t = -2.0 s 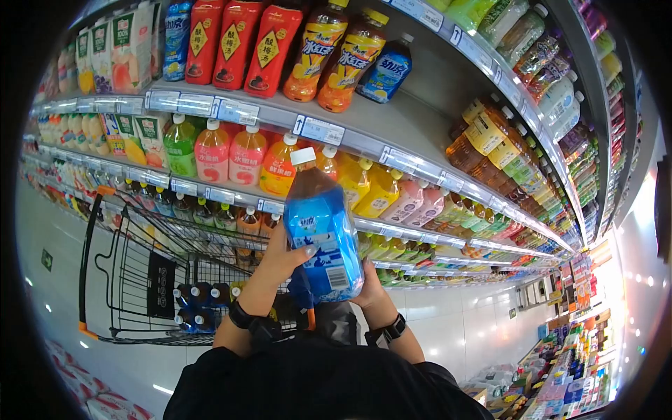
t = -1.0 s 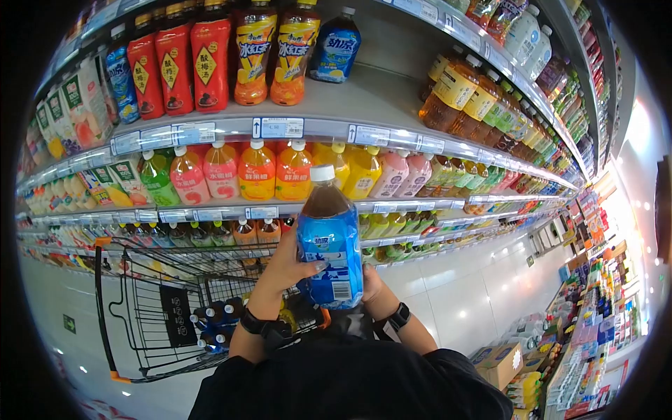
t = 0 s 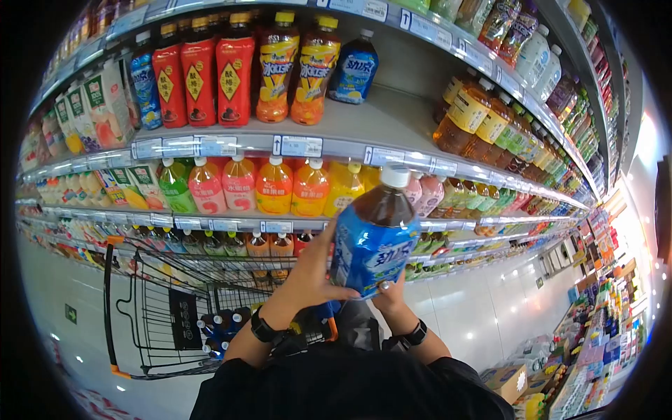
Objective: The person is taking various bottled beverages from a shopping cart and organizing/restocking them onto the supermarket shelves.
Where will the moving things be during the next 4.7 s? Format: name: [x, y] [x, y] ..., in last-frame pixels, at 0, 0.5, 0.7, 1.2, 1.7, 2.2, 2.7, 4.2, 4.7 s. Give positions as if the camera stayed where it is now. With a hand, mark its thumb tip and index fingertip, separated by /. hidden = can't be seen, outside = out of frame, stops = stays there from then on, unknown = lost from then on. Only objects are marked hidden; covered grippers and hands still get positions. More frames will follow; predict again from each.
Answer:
large blue-label iced tea bottle: [375, 237] [397, 272] [394, 211] [392, 131] [380, 112] [375, 95] [373, 92] [364, 75] [360, 69]
left hand: [362, 292]/[333, 210] [366, 253]/[377, 245] [367, 182]/[388, 172] [365, 128]/[377, 86] [368, 129]/[363, 75] [365, 127]/[353, 81] [364, 124]/[350, 81] [359, 116]/[341, 76] [359, 119]/[346, 82]
right hand: [379, 282]/[378, 242] [385, 244]/[400, 212] [390, 182]/[415, 151] [373, 143]/[394, 114] [372, 138]/[393, 108] [372, 124]/[402, 103] [368, 120]/[398, 108] [358, 106]/[381, 102] [356, 99]/[375, 92]

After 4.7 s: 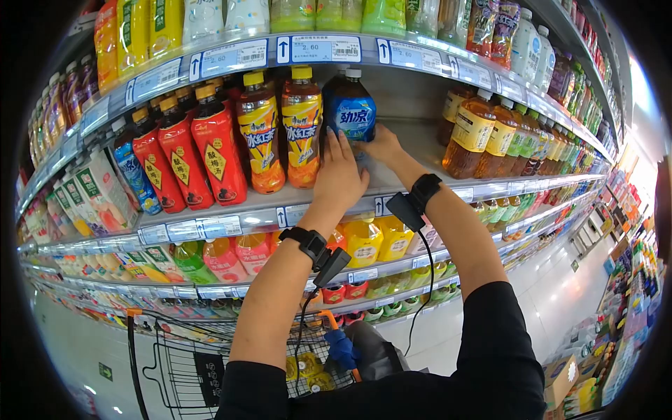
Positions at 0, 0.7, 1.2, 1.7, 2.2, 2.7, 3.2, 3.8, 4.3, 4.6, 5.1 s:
large yellow pear drink bottle: [320, 383] [320, 383] [320, 383] [320, 383] [320, 383] [320, 383] [320, 383] [320, 383] [345, 384] stops
left hand: [361, 170]/[338, 133] [357, 169]/[342, 140] [352, 167]/[341, 134] [354, 168]/[344, 135] [355, 170]/[345, 136] [377, 280]/[391, 263] [266, 401]/[256, 397] [328, 398]/[319, 395] [339, 393]/[336, 384] [346, 391]/[338, 379] [347, 389]/[342, 385]
right hand: [354, 144]/[372, 131] [342, 133]/[355, 118] [344, 133]/[355, 128] [348, 118]/[364, 117] [351, 120]/[366, 121] [396, 157]/[397, 145] [276, 360]/[271, 356] [363, 373]/[359, 369] [355, 375]/[353, 372] stops

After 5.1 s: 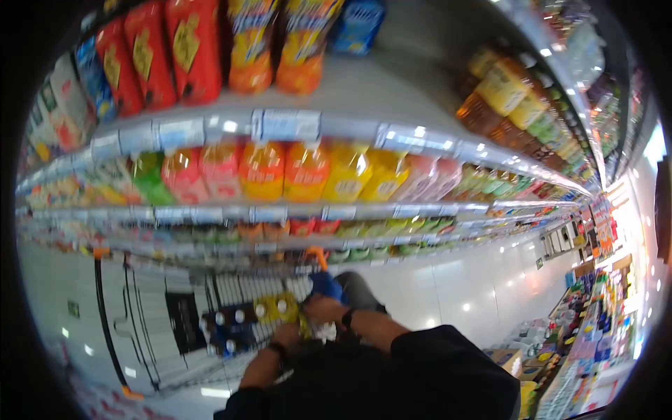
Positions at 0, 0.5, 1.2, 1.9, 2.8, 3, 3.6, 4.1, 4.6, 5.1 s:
large yellow pear drink bottle: [306, 327] [303, 324] [316, 325] [341, 335] [519, 298] [539, 296] [516, 318] [519, 302] [528, 314] [547, 302]
left hand: [303, 336]/[298, 331] [297, 339]/[290, 322] [309, 334]/[312, 328] [345, 344]/[344, 333] [540, 344]/[534, 290] [531, 340]/[495, 270] [483, 332]/[466, 295] [479, 328]/[472, 297] [495, 350]/[483, 305] [531, 324]/[519, 294]
right hand: [314, 320]/[311, 313] [311, 317]/[314, 311] [324, 306]/[319, 298] [333, 329]/[318, 306] [483, 333]/[503, 273] [509, 347]/[510, 291] [530, 334]/[489, 320] [523, 326]/[485, 311] [530, 299]/[501, 305] [530, 317]/[505, 292]

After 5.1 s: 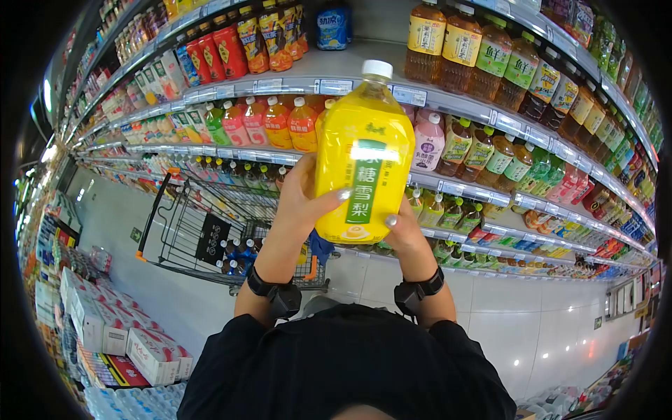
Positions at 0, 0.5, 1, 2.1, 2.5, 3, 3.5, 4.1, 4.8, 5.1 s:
large yellow pear drink bottle: [363, 161] [371, 182] [376, 185] [353, 158] [354, 213] [300, 201] [251, 195] [298, 173] [346, 172] [371, 177]
left hand: [346, 194]/[335, 153] [353, 211]/[345, 164] [358, 233]/[350, 169] [324, 164]/[347, 134] [316, 218]/[350, 174] [259, 203]/[293, 160] [222, 194]/[252, 152] [276, 207]/[283, 153] [355, 201]/[358, 171] [375, 199]/[379, 173]
right hand: [384, 215]/[359, 177] [424, 208]/[375, 180] [415, 198]/[362, 181] [379, 183]/[377, 163] [376, 187]/[362, 179] [326, 195]/[315, 191] [273, 183]/[261, 177] [315, 181]/[297, 169] [358, 175]/[398, 153] [390, 184]/[424, 157]

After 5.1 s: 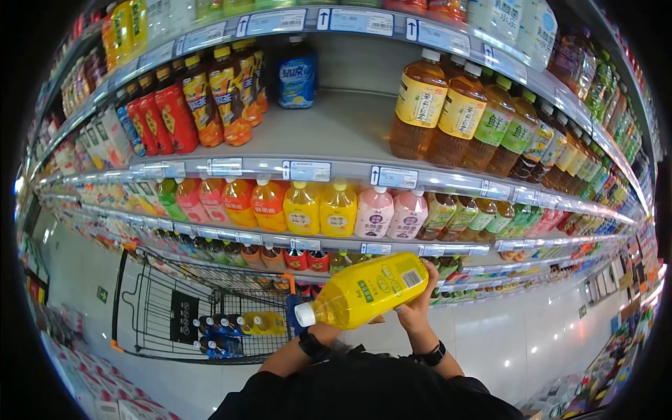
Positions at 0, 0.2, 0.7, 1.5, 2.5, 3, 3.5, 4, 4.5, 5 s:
large yellow pear drink bottle: [368, 290] [365, 288] [371, 277] [399, 263] [336, 93] [349, 85] [358, 78] [356, 74] stops
left hand: [375, 314]/[372, 275] [378, 312]/[367, 266] [369, 305]/[360, 256] [373, 291]/[383, 229] [321, 103]/[325, 85] [333, 101]/[335, 90] [342, 99]/[338, 93] [345, 105]/[342, 92] [342, 100]/[344, 89] [343, 96]/[343, 82]
right hand: [396, 309]/[424, 260] [392, 309]/[417, 253] [391, 301]/[401, 249] [395, 270]/[400, 223] [333, 105]/[354, 95] [329, 93]/[338, 95] [352, 75]/[352, 81] [346, 73]/[355, 75] [342, 72]/[365, 76] [338, 65]/[354, 75]

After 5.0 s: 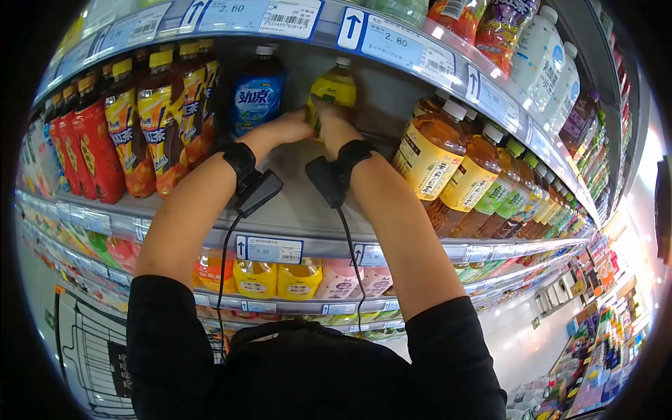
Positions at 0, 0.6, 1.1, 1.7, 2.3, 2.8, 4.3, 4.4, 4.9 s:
large yellow pear drink bottle: [332, 99] [332, 99] [332, 101] [333, 99] [328, 116] stops
left hand: [315, 136]/[315, 115] [318, 134]/[322, 116] [312, 142]/[319, 129] [304, 134]/[293, 106] [281, 364]/[272, 352] outside [138, 405]/[137, 401] [143, 404]/[143, 402] [152, 412]/[154, 412]
right hand: [313, 93]/[328, 106] [317, 100]/[326, 110] [317, 103]/[334, 113] [310, 106]/[347, 117] [325, 385]/[310, 373] [331, 417]/[328, 404] [151, 401]/[149, 392] [155, 403]/[149, 394] [155, 405]/[156, 402]

